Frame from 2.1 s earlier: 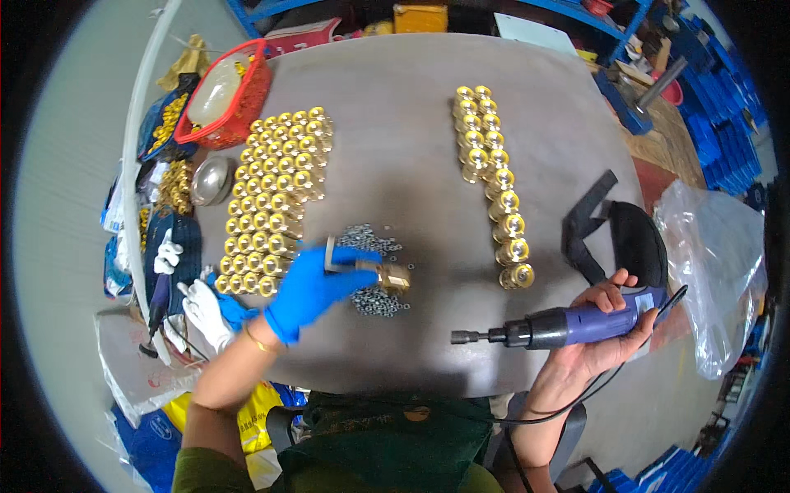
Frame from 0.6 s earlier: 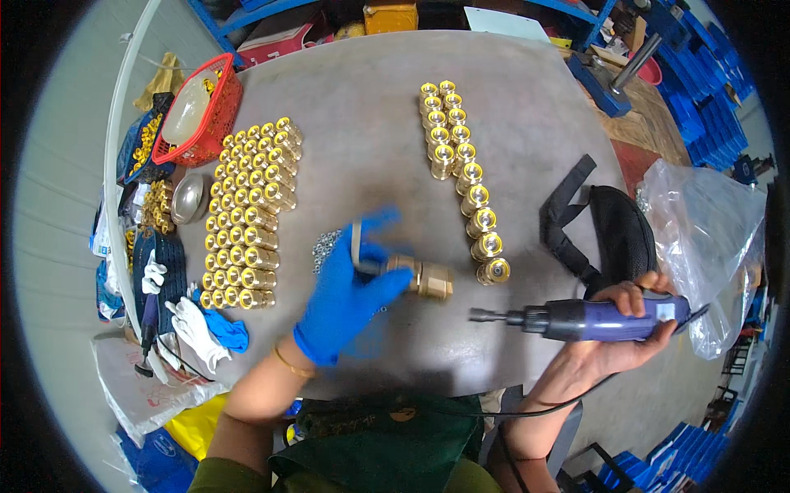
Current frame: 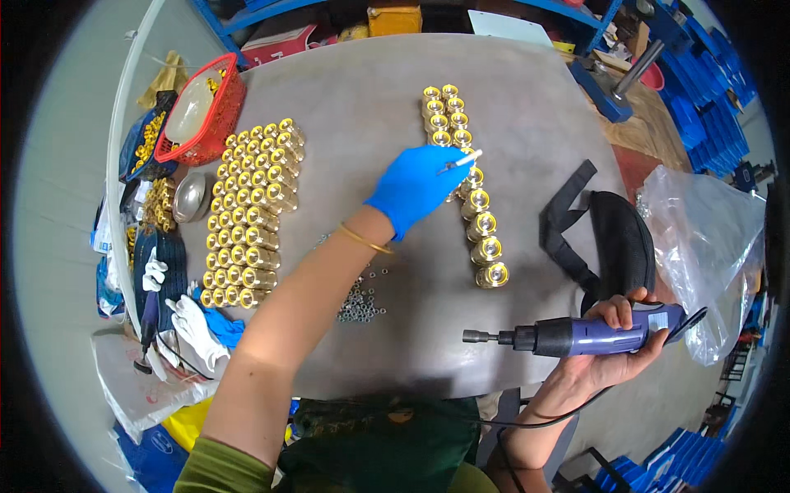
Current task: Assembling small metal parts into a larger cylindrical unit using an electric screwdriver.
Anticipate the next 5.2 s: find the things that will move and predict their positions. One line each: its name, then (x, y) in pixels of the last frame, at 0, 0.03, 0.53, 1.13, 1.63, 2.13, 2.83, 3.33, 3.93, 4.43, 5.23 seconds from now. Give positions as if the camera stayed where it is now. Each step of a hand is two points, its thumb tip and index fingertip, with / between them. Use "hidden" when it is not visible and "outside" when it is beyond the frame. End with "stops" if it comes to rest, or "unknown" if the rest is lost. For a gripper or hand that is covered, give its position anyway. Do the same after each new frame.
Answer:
purple electric screwdriver: (583, 336) (584, 336) (571, 330) (558, 330) (556, 330) (573, 327) (564, 326) (567, 327) (559, 323) (556, 324) (567, 331)
metal T-handle wrench: (463, 161) (459, 157) (372, 273) (386, 296) (425, 336) (381, 260) (401, 262) (317, 199) (287, 180) (296, 198) (361, 309)
brass cylindrical fitting: (281, 197) (281, 197) (281, 197) (281, 197) (281, 197) (281, 197) (281, 197) hidden hidden (299, 210) (422, 330)
left hand: (456, 178)/(461, 142) (459, 177)/(464, 146) (376, 280)/(374, 273) (401, 313)/(407, 302) (432, 358)/(447, 338) (385, 270)/(384, 261) (396, 273)/(393, 265) (321, 206)/(312, 205) (297, 193)/(280, 173) (307, 217)/(302, 203) (405, 321)/(415, 314)
right hand: (665, 336)/(654, 299) (665, 335)/(653, 298) (654, 322)/(639, 286) (646, 319)/(625, 281) (632, 312)/(606, 287) (640, 314)/(618, 287) (639, 308)/(615, 282) (637, 309)/(615, 283) (633, 299)/(608, 277) (635, 300)/(611, 273) (657, 322)/(639, 289)

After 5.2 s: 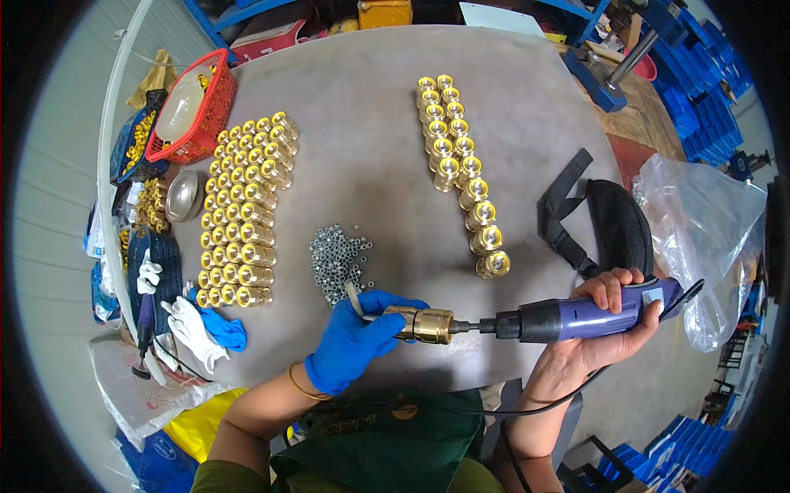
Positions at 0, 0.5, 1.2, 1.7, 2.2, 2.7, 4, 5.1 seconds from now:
purple electric screwdriver: (570, 318) (567, 314) (586, 326) (571, 315) (564, 311) (561, 304) (557, 302) (549, 302)
metal T-handle wrench: (358, 306) (365, 304) (465, 177) (344, 221) (376, 259) (413, 311) (319, 212) (331, 199)
brass cylindrical fitting: (422, 324) (427, 321) (454, 196) stops
left hand: (403, 315)/(414, 307) (408, 308)/(418, 305) (456, 206)/(454, 142) (353, 227)/(353, 213) (399, 270)/(397, 262) (416, 318)/(434, 302) (321, 223)/(319, 221) (328, 211)/(321, 210)
right hand: (661, 307)/(641, 274) (652, 303)/(632, 274) (668, 324)/(656, 288) (656, 305)/(639, 268) (649, 299)/(628, 264) (635, 290)/(611, 263) (622, 279)/(596, 260) (619, 273)/(591, 256)

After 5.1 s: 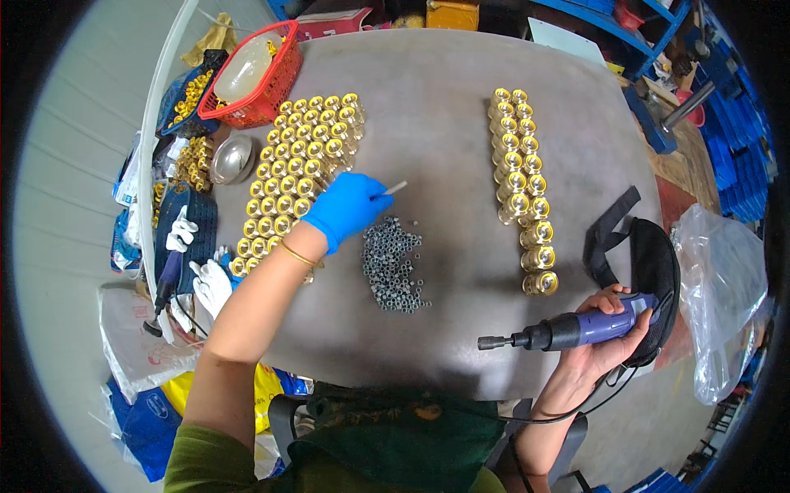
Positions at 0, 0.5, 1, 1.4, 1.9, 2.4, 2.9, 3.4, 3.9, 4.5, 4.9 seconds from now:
purple electric screwdriver: (585, 328) (586, 327) (583, 326) (597, 332) (600, 341) (596, 338) (625, 354) (611, 350) (604, 343) (601, 333) (604, 333)
metal T-handle wrench: (391, 190) (332, 130) (348, 144) (372, 231) (403, 300) (411, 300) (503, 224) (530, 211) (411, 217) (480, 324) (428, 225)
brass cylindrical fitting: (338, 153) (341, 155) (344, 157) (429, 263) (461, 329) (466, 326) (506, 238) (521, 228) stops
left hand: (387, 201)/(379, 200) (339, 139)/(328, 136) (354, 172)/(353, 140) (412, 252)/(418, 239) (443, 312)/(454, 310) (447, 306)/(453, 309) (504, 251)/(486, 167) (518, 223)/(528, 202) (418, 222)/(415, 211) (482, 324)/(509, 312) (425, 240)/(433, 226)
right hand: (651, 311)/(630, 291) (653, 309)/(631, 289) (651, 308)/(630, 289) (671, 331)/(656, 299) (681, 342)/(666, 310) (676, 338)/(661, 308) (689, 369)/(687, 334) (680, 355)/(672, 322) (677, 343)/(665, 309) (665, 332)/(649, 305) (661, 330)/(645, 304)

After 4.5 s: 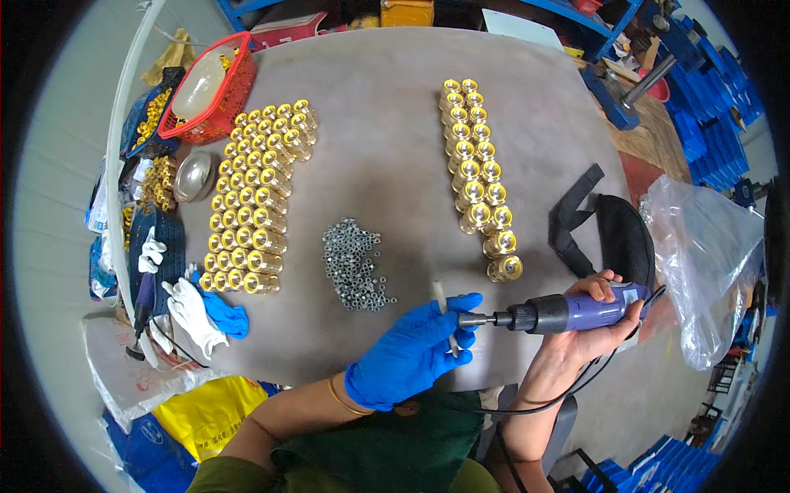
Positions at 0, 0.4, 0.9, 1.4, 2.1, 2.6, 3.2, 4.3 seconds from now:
purple electric screwdriver: (574, 312) (577, 312) (571, 310) (567, 310) (564, 309) (563, 312) (574, 320) (609, 339)
metal T-handle wrench: (444, 314) (384, 222) (345, 201) (357, 198) (299, 122) (310, 143) (362, 292) (462, 240)
brass cylindrical fitting: (296, 144) (296, 144) (296, 144) (296, 144) (302, 152) (306, 156) (428, 318) (460, 247)
left hand: (446, 315)/(474, 300) (381, 237)/(388, 222) (344, 212)/(339, 211) (353, 210)/(346, 208) (307, 135)/(291, 121) (312, 173)/(312, 148) (409, 302)/(422, 298) (462, 255)/(438, 173)
right hand: (641, 304)/(621, 279) (638, 303)/(617, 279) (633, 296)/(609, 274) (629, 295)/(606, 273) (627, 291)/(605, 273) (633, 292)/(610, 270) (659, 313)/(639, 282) (679, 351)/(674, 316)

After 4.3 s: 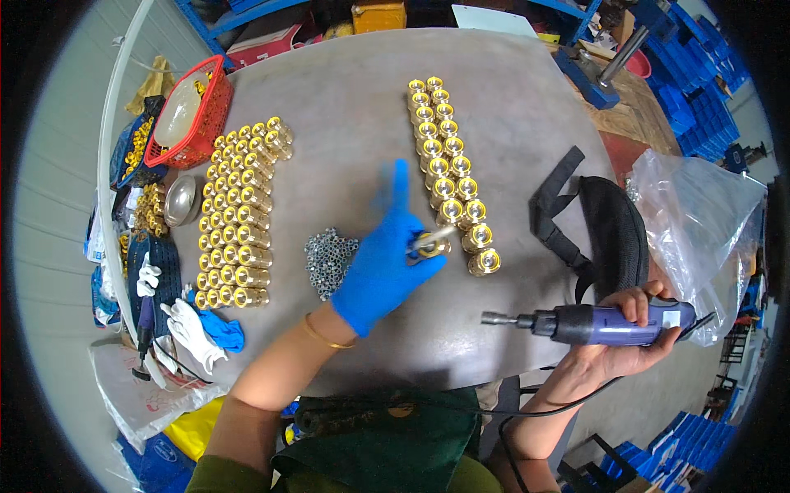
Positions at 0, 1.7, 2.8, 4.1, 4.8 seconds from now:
purple electric screwdriver: (599, 325) (555, 315) (554, 296) (543, 298) (541, 295)
metal T-handle wrench: (433, 238) (330, 219) (363, 255) (311, 204) (274, 121)
brass cylindrical fitting: (432, 245) (454, 237) stops
left hand: (435, 253)/(401, 174) (338, 223)/(335, 211) (367, 269)/(372, 258) (309, 215)/(305, 214) (281, 132)/(268, 128)
right hand: (676, 332)/(668, 295) (640, 294)/(616, 261) (618, 276)/(592, 252) (610, 271)/(584, 254) (609, 265)/(582, 251)

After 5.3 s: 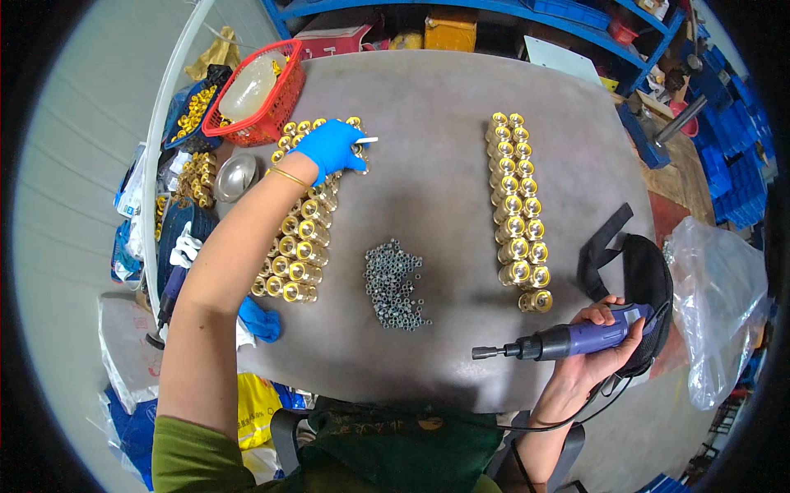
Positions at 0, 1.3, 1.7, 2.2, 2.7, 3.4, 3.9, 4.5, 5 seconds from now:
purple electric screwdriver: (576, 339) (598, 359) (628, 375) (611, 376) (599, 365) (597, 348) (593, 345) stops
metal T-handle wrench: (363, 141) (421, 316) (437, 273) (538, 287) (389, 231) (473, 333) (460, 298) (410, 228) (357, 117)
brass cylindrical fitting: (358, 154) (477, 344) (483, 303) (525, 297) (519, 295) stops
left hand: (361, 167)/(364, 144) (461, 327)/(466, 325) (476, 301)/(465, 248) (522, 307)/(535, 254) (393, 239)/(391, 225) (471, 331)/(494, 330) (463, 318)/(473, 315) (404, 236)/(399, 227) (366, 128)/(356, 130)
right hand: (642, 321)/(623, 301) (671, 360)/(660, 332) (683, 391)/(687, 356) (675, 384)/(672, 352) (670, 363)/(660, 331) (667, 348)/(652, 317) (652, 339)/(636, 315) (647, 333)/(630, 314) (648, 332)/(631, 313)

